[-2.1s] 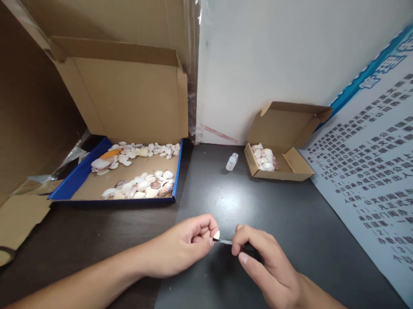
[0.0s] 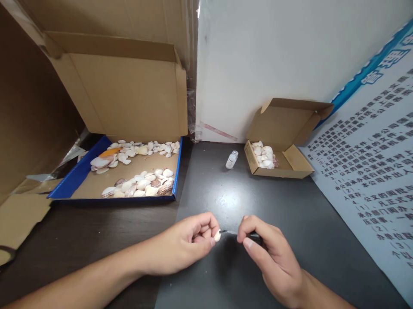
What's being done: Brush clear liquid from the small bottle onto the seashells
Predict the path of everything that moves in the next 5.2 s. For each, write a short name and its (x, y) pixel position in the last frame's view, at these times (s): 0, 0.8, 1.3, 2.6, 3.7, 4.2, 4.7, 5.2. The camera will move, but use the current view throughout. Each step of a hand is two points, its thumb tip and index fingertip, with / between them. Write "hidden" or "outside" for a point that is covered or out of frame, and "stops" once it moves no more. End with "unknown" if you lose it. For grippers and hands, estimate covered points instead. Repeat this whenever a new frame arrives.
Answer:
small white seashell: (217, 235) (214, 224) (212, 216) (215, 225) (215, 224) (213, 216) (214, 224) (217, 224)
left hand: (222, 240)/(215, 242) (220, 228)/(210, 227) (216, 220)/(206, 222) (221, 228)/(209, 229) (219, 227)/(210, 233) (218, 219)/(209, 224) (220, 226)/(211, 228) (220, 227)/(214, 231)
right hand: (245, 239)/(243, 250) (238, 242)/(235, 251) (237, 240)/(233, 249) (242, 249)/(235, 256) (235, 249)/(226, 257) (238, 244)/(231, 254) (237, 248)/(230, 257) (237, 250)/(229, 258)

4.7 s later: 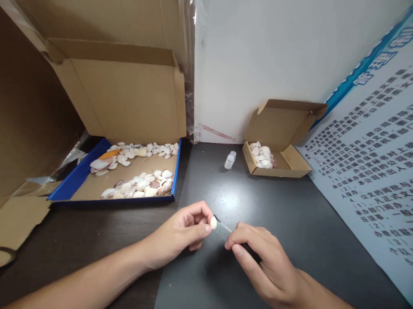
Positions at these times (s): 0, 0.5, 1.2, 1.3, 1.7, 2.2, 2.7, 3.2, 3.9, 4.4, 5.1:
left hand: (218, 225)/(210, 227) (219, 226)/(212, 231) (216, 220)/(210, 224) (213, 219)/(208, 223) (208, 226)/(202, 226) (214, 219)/(210, 222) (217, 223)/(211, 227) (216, 221)/(209, 224) (218, 223)/(211, 227) stops
right hand: (236, 246)/(229, 255) (235, 248)/(228, 257) (240, 249)/(234, 260) (242, 247)/(237, 258) (238, 247)/(231, 256) (240, 253)/(233, 263) (238, 251)/(233, 260) (240, 240)/(233, 250) (241, 240)/(236, 250) (243, 249)/(236, 258) (244, 248)/(238, 257)

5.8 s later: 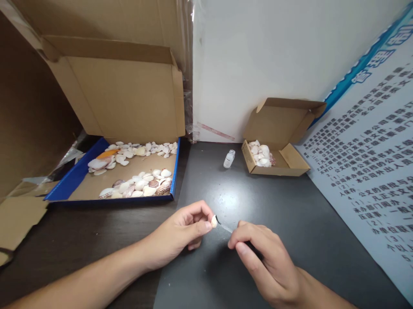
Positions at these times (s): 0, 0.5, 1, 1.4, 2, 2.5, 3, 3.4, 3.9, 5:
small white seashell: (214, 221) (214, 222) (215, 222) (215, 222) (214, 219) (215, 223) (216, 223) (213, 216) (203, 219) (207, 225)
black bottle cap with brush: (232, 233) (234, 230) (232, 232) (231, 233) (230, 241) (233, 228) (231, 231) (230, 236) stops
left hand: (218, 223)/(211, 227) (217, 223)/(212, 227) (218, 223)/(212, 228) (218, 224)/(212, 229) (217, 221)/(212, 225) (218, 224)/(212, 229) (218, 225)/(212, 230) (215, 219)/(210, 223) (200, 222)/(200, 221) (206, 230)/(203, 228)
right hand: (239, 245)/(233, 254) (243, 243)/(237, 254) (239, 245)/(232, 255) (238, 248)/(231, 259) (238, 252)/(232, 265) (239, 242)/(234, 252) (234, 244)/(230, 256) (234, 250)/(232, 265) (235, 248)/(230, 258) (236, 250)/(230, 261)

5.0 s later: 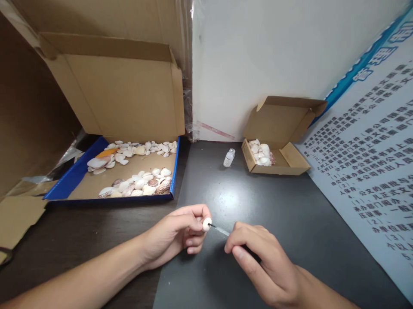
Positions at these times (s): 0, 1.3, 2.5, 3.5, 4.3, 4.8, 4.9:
small white seashell: (206, 224) (213, 225) (211, 226) (212, 226) (210, 211) (205, 206) (206, 206)
left hand: (206, 229)/(203, 227) (218, 222)/(211, 230) (214, 225)/(209, 234) (215, 227)/(209, 234) (212, 216)/(206, 216) (208, 211)/(202, 213) (208, 212)/(202, 214)
right hand: (236, 249)/(230, 259) (237, 248)/(231, 261) (241, 246)/(235, 260) (235, 233)/(233, 245) (245, 259)/(237, 263) (241, 256)/(230, 263) (238, 255)/(227, 263)

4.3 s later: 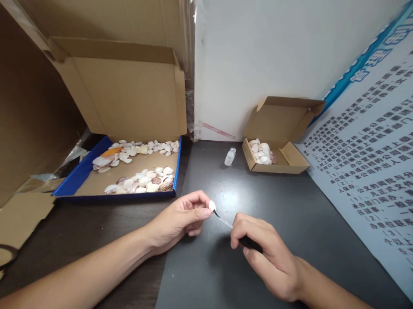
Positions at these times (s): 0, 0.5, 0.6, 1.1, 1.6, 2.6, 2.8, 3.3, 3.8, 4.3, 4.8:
small white seashell: (212, 206) (208, 202) (208, 202) (208, 203) (210, 207) (213, 212) (213, 213) stops
left hand: (214, 210)/(208, 211) (210, 206)/(204, 208) (211, 207)/(204, 209) (211, 207)/(205, 209) (213, 209)/(208, 212) (217, 218)/(211, 216) stops
right hand: (246, 252)/(238, 255) (242, 249)/(232, 254) (239, 248)/(229, 255) (242, 253)/(234, 263) (245, 241)/(236, 240) (239, 242)/(231, 242) (237, 242)/(229, 243) (232, 233)/(229, 238) (237, 235)/(233, 240) (236, 234)/(231, 237) (235, 241)/(231, 243)

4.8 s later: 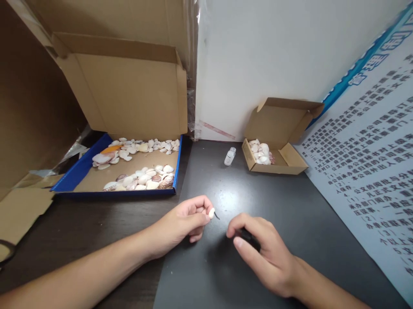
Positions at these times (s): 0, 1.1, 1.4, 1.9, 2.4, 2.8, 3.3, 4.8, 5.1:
small white seashell: (212, 213) (212, 214) (213, 215) (213, 215) (213, 214) (213, 214) (209, 206) stops
black bottle cap with brush: (234, 228) (236, 219) (235, 217) (236, 220) (231, 228) (232, 222) stops
left hand: (218, 215)/(210, 216) (220, 219)/(210, 219) (220, 218)/(211, 219) (218, 218)/(210, 220) (218, 217)/(210, 218) (218, 217)/(210, 219) (210, 211)/(207, 212) (213, 209)/(209, 212) (212, 207)/(209, 210)
right hand: (234, 238)/(230, 240) (236, 225)/(233, 235) (238, 224)/(234, 232) (239, 229)/(233, 236) (239, 235)/(228, 238) (239, 234)/(229, 235) (240, 235)/(230, 236) (237, 237)/(230, 246) (238, 239)/(230, 249)

